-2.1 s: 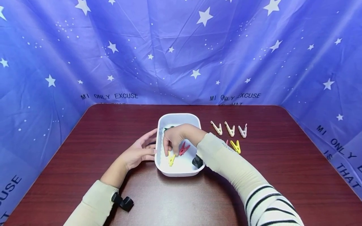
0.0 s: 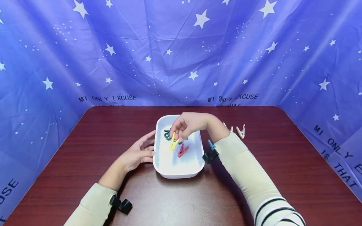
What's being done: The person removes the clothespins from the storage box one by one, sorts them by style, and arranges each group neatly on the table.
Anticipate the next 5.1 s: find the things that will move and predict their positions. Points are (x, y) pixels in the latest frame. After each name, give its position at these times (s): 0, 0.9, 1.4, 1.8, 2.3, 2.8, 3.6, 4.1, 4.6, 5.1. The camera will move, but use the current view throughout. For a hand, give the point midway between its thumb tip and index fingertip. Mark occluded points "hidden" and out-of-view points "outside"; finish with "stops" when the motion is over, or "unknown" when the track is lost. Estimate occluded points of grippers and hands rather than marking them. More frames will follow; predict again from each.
yellow clothespin: (174, 144) (191, 136) (200, 135) (209, 136) (227, 139) (237, 143) (247, 145) (246, 147) stops
right hand: (178, 139) (195, 134) (206, 134) (216, 135) (232, 135) (243, 138) (251, 140) (250, 143) (251, 143) (252, 138)

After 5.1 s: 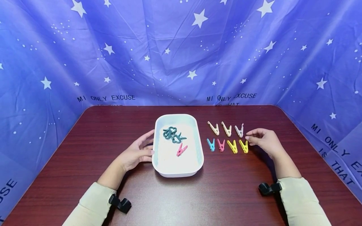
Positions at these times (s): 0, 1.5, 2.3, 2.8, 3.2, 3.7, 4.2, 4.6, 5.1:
pink clothespin: (181, 150) (181, 150) (181, 150) (181, 150) (181, 150) (182, 150) (180, 150) (176, 143) (180, 136)
right hand: (250, 137) (211, 132) (188, 132) (184, 140) (183, 142) (184, 146) (181, 145) (178, 139) (182, 132)

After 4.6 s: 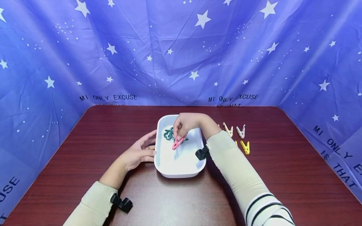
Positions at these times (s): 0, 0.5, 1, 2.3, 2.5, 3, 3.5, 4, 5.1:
pink clothespin: (178, 143) (182, 137) (192, 135) (221, 139) (227, 139) (246, 140) (255, 143) (255, 148) (254, 147)
right hand: (180, 140) (184, 132) (195, 129) (226, 136) (233, 136) (251, 136) (259, 140) (259, 143) (254, 130)

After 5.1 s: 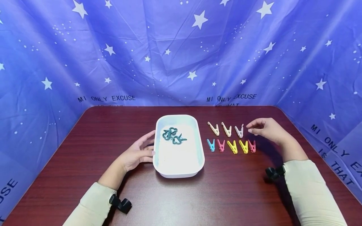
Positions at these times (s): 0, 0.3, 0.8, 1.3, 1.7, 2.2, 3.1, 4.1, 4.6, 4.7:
large dark green clip: (167, 135) (167, 135) (167, 135) (167, 135) (167, 135) (167, 135) (167, 135) (168, 133) (166, 126) (167, 124)
right hand: (252, 130) (245, 127) (231, 122) (214, 119) (201, 119) (187, 121) (174, 132) (175, 130) (172, 121) (172, 119)

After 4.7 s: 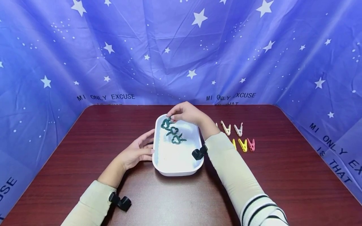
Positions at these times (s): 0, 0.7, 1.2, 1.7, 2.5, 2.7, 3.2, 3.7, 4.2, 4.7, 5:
large dark green clip: (167, 123) (179, 126) (191, 132) (203, 139) (215, 153) (217, 157) (218, 160) (216, 161) stops
right hand: (172, 118) (184, 119) (196, 124) (211, 133) (225, 153) (228, 156) (230, 164) (225, 166) (223, 156) (212, 140) (202, 132)

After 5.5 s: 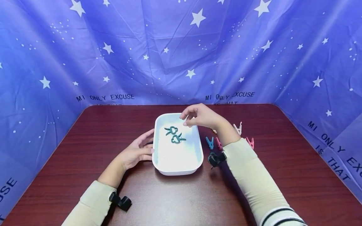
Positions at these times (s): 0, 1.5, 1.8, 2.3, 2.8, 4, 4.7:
small dark green clip: (171, 131) (169, 133) (168, 133) (167, 132) (165, 131) (183, 126) (198, 131)
right hand: (185, 123) (173, 132) (173, 134) (172, 133) (169, 129) (186, 121) (202, 127)

